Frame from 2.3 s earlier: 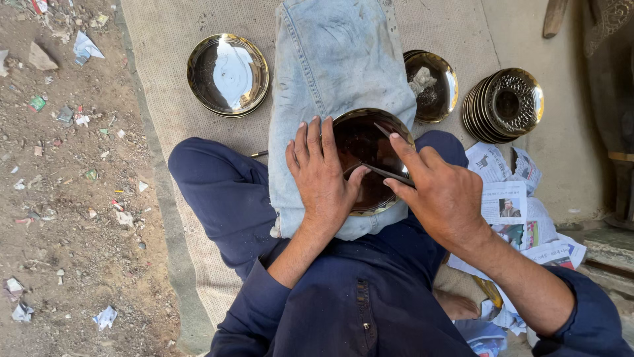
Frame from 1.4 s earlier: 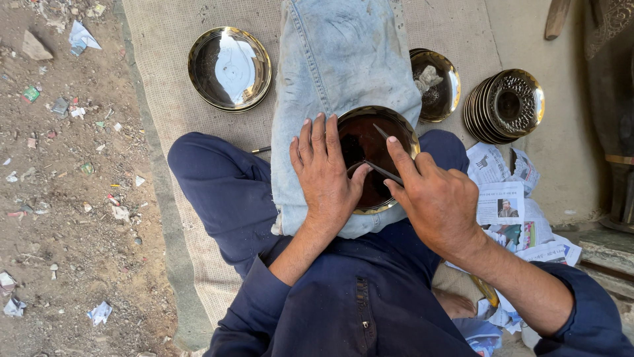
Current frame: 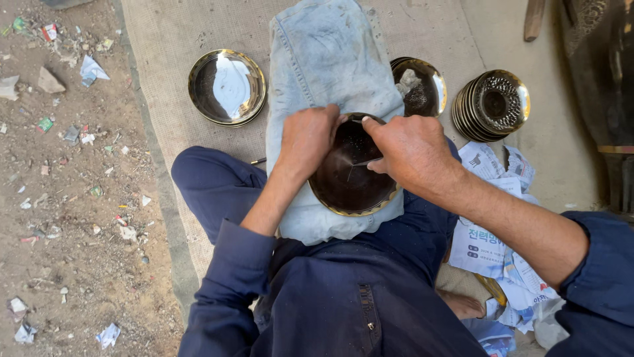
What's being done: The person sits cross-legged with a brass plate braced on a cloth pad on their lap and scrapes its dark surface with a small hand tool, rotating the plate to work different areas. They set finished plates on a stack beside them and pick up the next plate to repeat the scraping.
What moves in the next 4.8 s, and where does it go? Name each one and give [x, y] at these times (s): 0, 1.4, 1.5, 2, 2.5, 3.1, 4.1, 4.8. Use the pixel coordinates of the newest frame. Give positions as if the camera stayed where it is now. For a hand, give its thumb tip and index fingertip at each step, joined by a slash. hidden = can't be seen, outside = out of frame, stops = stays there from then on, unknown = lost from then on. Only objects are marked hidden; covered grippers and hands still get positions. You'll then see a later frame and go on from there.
metal divider scraping tool: [371, 162] [366, 164] [365, 166] [359, 164] stops
left hand: [343, 114]/[329, 119] [336, 117]/[324, 124] [319, 139]/[308, 151] [336, 120]/[320, 127] [314, 152]/[300, 164] [309, 168]/[298, 181] [317, 134]/[305, 146] [324, 128]/[310, 139]

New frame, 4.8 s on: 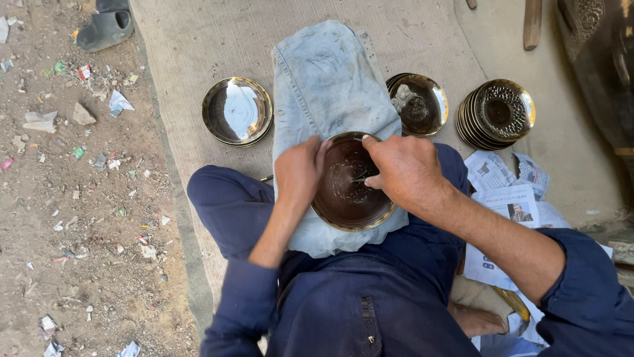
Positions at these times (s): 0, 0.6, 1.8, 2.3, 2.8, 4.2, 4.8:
metal divider scraping tool: [364, 179] [449, 199] [437, 214] [435, 207] [443, 207] [385, 179] [376, 166]
dark brass plate: [354, 180] [298, 156] [237, 109] stops
dark brass plate: [418, 104] [418, 104] [402, 107] [420, 93] [359, 165] [370, 170] [365, 169]
left hand: [328, 144]/[315, 155] [243, 162]/[255, 183] [403, 129]/[395, 129] [439, 61]/[435, 73] [363, 219]/[372, 208] [368, 179]/[330, 132] [343, 132]/[334, 136]
right hand: [368, 184]/[368, 140] [421, 208]/[445, 181] [415, 213]/[439, 202] [412, 209]/[434, 199] [426, 206]/[441, 198] [388, 193]/[385, 147] [382, 169]/[365, 130]

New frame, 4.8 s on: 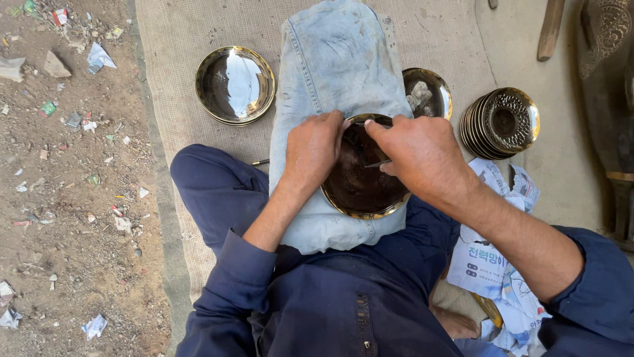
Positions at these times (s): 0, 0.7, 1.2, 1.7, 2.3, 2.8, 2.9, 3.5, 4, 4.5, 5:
metal divider scraping tool: [377, 165] [376, 166] [375, 168] [376, 171] [374, 172] [372, 172] [372, 175] [372, 175] [371, 175] [374, 182] [436, 212]
dark brass plate: [365, 166] [365, 167] [363, 168] [364, 171] [364, 171] [363, 171] [365, 174] [363, 175] [363, 175] [362, 182] [298, 144]
left hand: [347, 123]/[336, 126] [348, 120]/[332, 125] [328, 156]/[313, 166] [323, 181]/[313, 196] [322, 163]/[311, 181] [353, 123]/[333, 132] [332, 143]/[316, 159] [348, 130]/[328, 139] [345, 135]/[321, 140] [314, 179]/[304, 198] [233, 139]/[249, 150]
right hand: [383, 168]/[371, 125] [383, 169]/[380, 124] [382, 172]/[382, 126] [381, 178]/[381, 128] [379, 178]/[383, 129] [379, 178]/[383, 128] [379, 180]/[383, 130] [377, 180]/[380, 133] [376, 179]/[380, 134] [377, 189]/[390, 144] [416, 209]/[439, 194]

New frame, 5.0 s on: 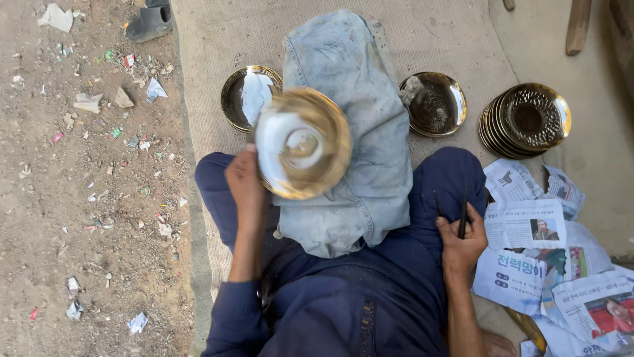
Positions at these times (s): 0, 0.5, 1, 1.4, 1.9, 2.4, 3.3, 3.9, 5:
metal divider scraping tool: [462, 218] [460, 203] [483, 128] [463, 120] [494, 129] [462, 151] [482, 170] [396, 187] [390, 182]
dark brass plate: [303, 144] [251, 96] stops
dark brass plate: [434, 103] [434, 103] [434, 103] [432, 105] [450, 121] [431, 147] [366, 158] [368, 172] [375, 177]
left hand: [250, 145]/[266, 156] [251, 119]/[257, 131] [239, 164]/[238, 162] [247, 154]/[241, 156] [252, 153]/[248, 155] [248, 156]/[243, 159] [261, 199]/[241, 184] [364, 179]/[326, 128] [372, 181]/[332, 131]
right hand: [439, 216]/[464, 200] [435, 205]/[460, 190] [468, 111]/[480, 112] [441, 122]/[449, 122] [487, 120]/[498, 116] [458, 136]/[469, 132] [451, 171]/[471, 161] [395, 196]/[421, 157] [387, 196]/[394, 146]

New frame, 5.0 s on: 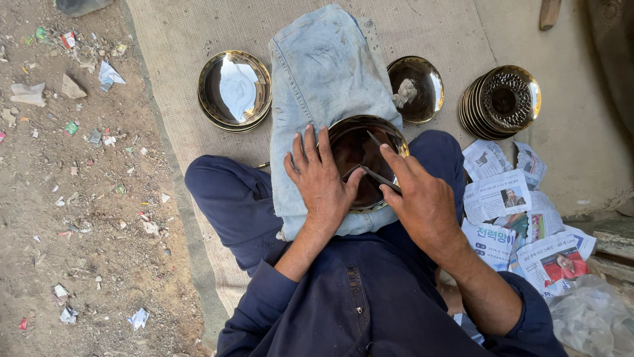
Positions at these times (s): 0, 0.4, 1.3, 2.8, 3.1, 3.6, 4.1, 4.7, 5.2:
metal divider scraping tool: [382, 178] [368, 158] [369, 163] [371, 171] [369, 169] [370, 172] [367, 172] [387, 188] [447, 173]
dark brass plate: [363, 164] [358, 163] [355, 164] [357, 171] [357, 169] [357, 173] [356, 172] [358, 174] [212, 108]
left hand: [362, 172]/[322, 127] [342, 123]/[329, 126] [341, 119]/[327, 124] [320, 154]/[309, 166] [324, 150]/[309, 157] [317, 171]/[307, 186] [343, 128]/[329, 133] [320, 179]/[314, 185] [201, 136]/[218, 152]
right hand: [379, 191]/[385, 144] [375, 167]/[360, 123] [373, 169]/[370, 123] [375, 178]/[377, 129] [373, 176]/[376, 128] [373, 179]/[375, 131] [370, 179]/[375, 132] [380, 198]/[403, 158] [431, 170]/[450, 167]

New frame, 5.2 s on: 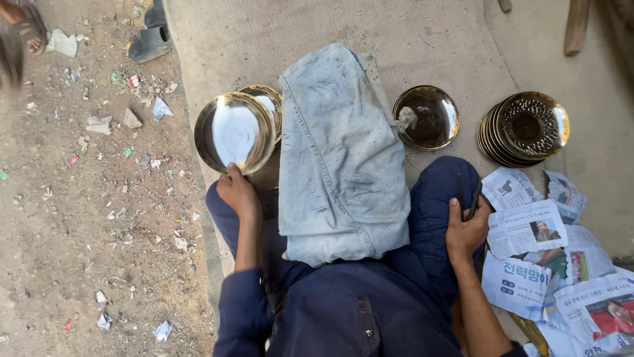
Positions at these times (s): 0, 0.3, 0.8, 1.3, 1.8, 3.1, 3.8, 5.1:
metal divider scraping tool: [472, 201] [471, 204] [468, 127] [463, 120] [542, 152] [405, 196] [398, 199] [390, 185]
dark brass plate: [234, 134] [255, 118] stops
dark brass plate: [426, 118] [426, 118] [426, 118] [427, 118] [493, 129] [367, 184] [366, 184] [360, 185]
left hand: [227, 159]/[241, 174] [255, 143]/[266, 157] [245, 196]/[243, 194] [247, 188]/[244, 189] [253, 188]/[249, 187] [380, 194]/[344, 140] [379, 193]/[346, 141] [361, 175]/[347, 143]
right hand: [453, 198]/[474, 194] [455, 199]/[475, 196] [453, 129]/[468, 129] [448, 124]/[462, 121] [544, 136]/[554, 133] [405, 207]/[414, 163] [399, 210]/[399, 170] [396, 194]/[390, 151]

